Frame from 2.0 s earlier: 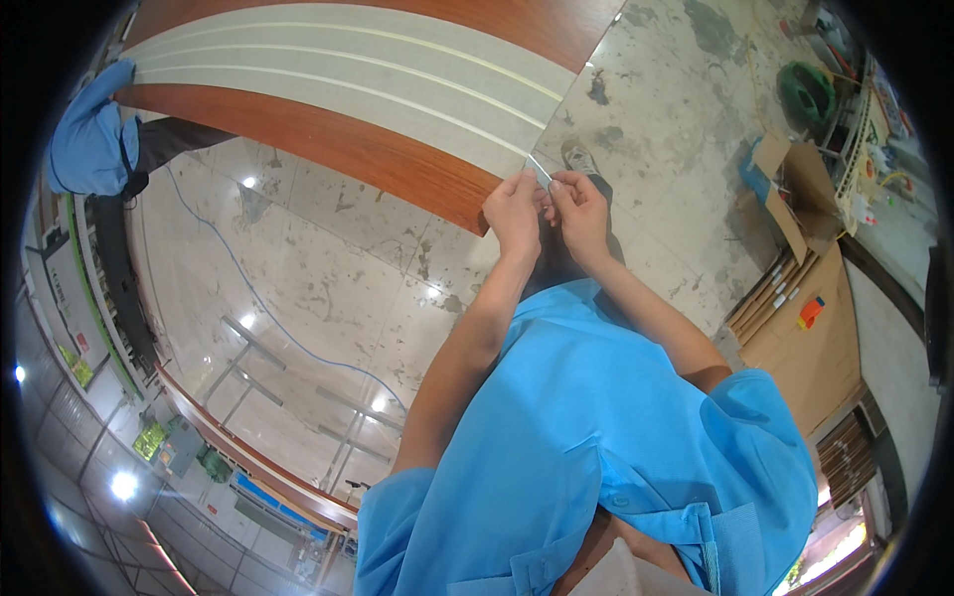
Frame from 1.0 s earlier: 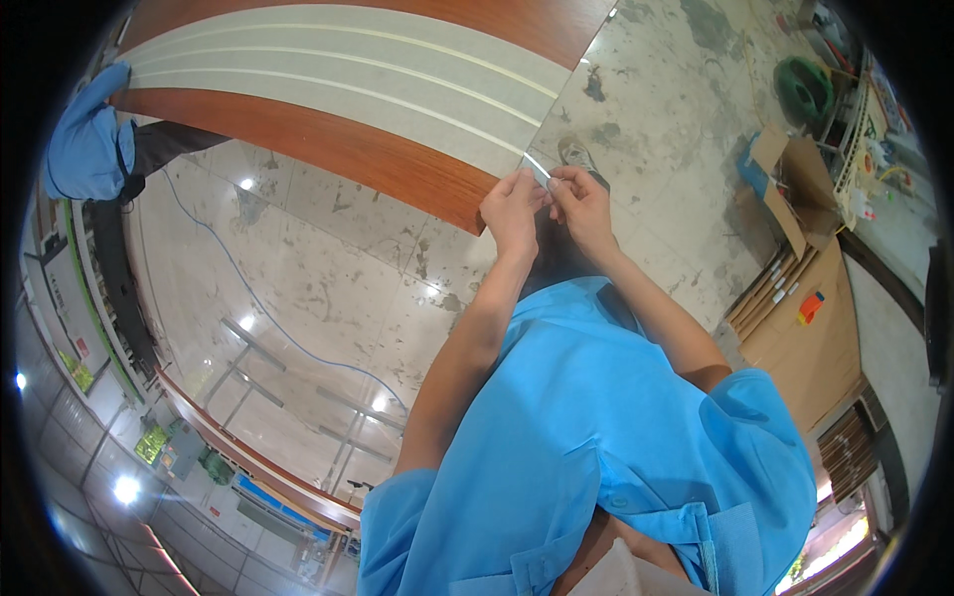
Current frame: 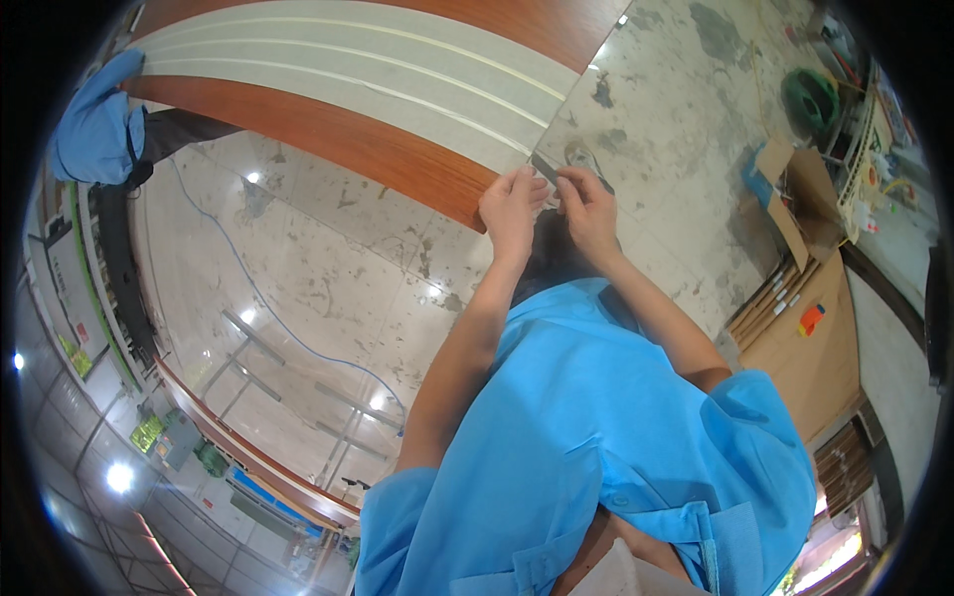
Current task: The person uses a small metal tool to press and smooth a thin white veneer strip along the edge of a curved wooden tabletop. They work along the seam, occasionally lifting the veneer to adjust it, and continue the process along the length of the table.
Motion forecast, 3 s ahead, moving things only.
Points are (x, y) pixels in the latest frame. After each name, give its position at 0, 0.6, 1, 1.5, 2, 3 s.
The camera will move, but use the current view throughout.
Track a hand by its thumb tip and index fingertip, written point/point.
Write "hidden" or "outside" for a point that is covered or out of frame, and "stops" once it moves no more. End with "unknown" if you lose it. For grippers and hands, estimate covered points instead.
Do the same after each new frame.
small flat metal blade: (546, 168) (585, 164) (604, 152) (630, 158) (617, 150) (616, 136)
left hand: (529, 169)/(532, 170) (518, 145)/(516, 135) (489, 134)/(487, 123) (510, 128)/(509, 123) (517, 141)/(515, 130) (305, 47)/(321, 48)
right hand: (562, 180)/(559, 174) (600, 173)/(596, 166) (618, 162)/(613, 158) (639, 169)/(635, 164) (630, 159)/(625, 155) (626, 149)/(623, 145)

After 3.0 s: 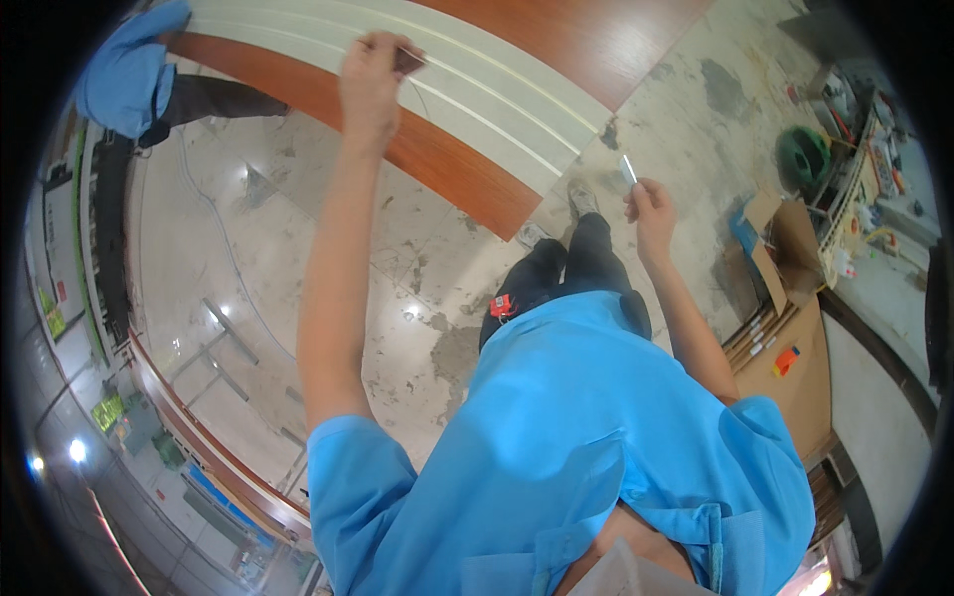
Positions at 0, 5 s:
small flat metal blade: (629, 171) outside
thin white veneer strip: (416, 63) (180, 48)
left hand: (387, 34)/(399, 39) (169, 49)/(167, 60)
right hand: (637, 184)/(633, 181) (176, 59)/(185, 69)

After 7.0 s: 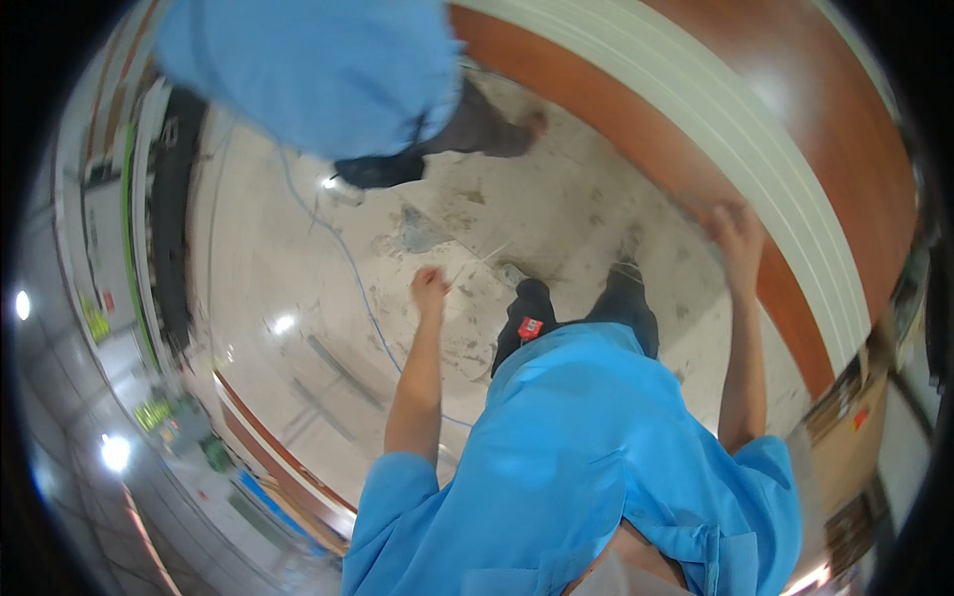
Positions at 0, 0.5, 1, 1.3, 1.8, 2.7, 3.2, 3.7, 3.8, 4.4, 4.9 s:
small flat metal blade: (701, 216) (308, 268) (219, 169) (218, 127) (213, 52) outside outside outside stops
left hand: (439, 274)/(438, 273) (358, 381)/(357, 381) (327, 328)/(322, 324) (297, 272)/(295, 270) (226, 128)/(228, 125) outside outside stops
right hand: (719, 208)/(718, 198) (348, 245)/(347, 245) (237, 156)/(240, 165) (233, 123)/(236, 129) (230, 47)/(233, 51) (280, 4)/outside outside outside stops

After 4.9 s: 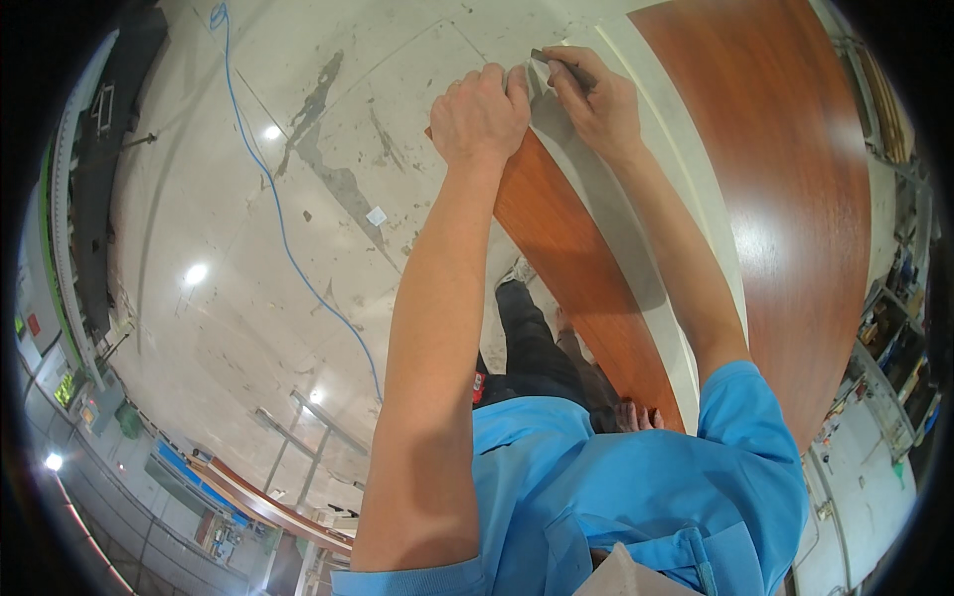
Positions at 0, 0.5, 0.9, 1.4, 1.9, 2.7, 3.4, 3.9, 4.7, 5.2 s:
small flat metal blade: (555, 64) (556, 65) (556, 67) (559, 70) (561, 72) (568, 82) (573, 90) (577, 96) (588, 114) (593, 118)
right hand: (551, 69)/(548, 53) (553, 70)/(548, 54) (553, 72)/(549, 56) (553, 75)/(551, 60) (555, 78)/(552, 62) (563, 86)/(556, 70) (570, 97)/(562, 80) (574, 103)/(568, 86) (586, 119)/(581, 103) (591, 125)/(585, 108)

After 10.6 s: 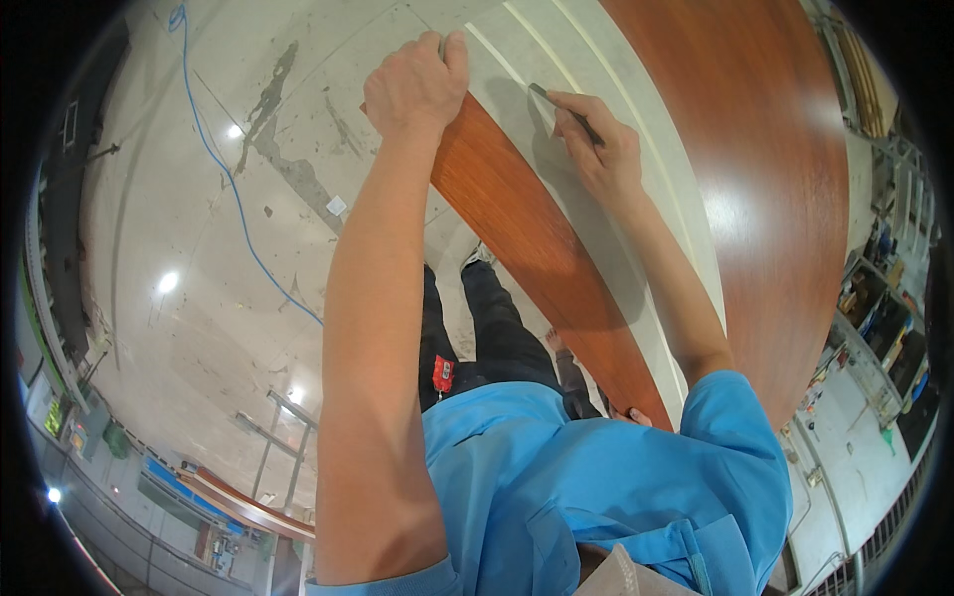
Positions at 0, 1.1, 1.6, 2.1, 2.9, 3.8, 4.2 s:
small flat metal blade: (560, 107) (575, 130) (585, 143) (592, 156) (603, 180) (611, 199) (613, 205)
left hand: (455, 37)/(435, 63) (454, 36)/(433, 65) (455, 37)/(434, 61) (454, 36)/(433, 59) (452, 35)/(429, 56) (445, 32)/(420, 39) (442, 31)/(418, 35)
right hand: (563, 117)/(554, 97) (576, 138)/(567, 119) (587, 155)/(579, 135) (594, 169)/(587, 149) (605, 190)/(599, 171) (613, 209)/(608, 191) (616, 219)/(611, 199)

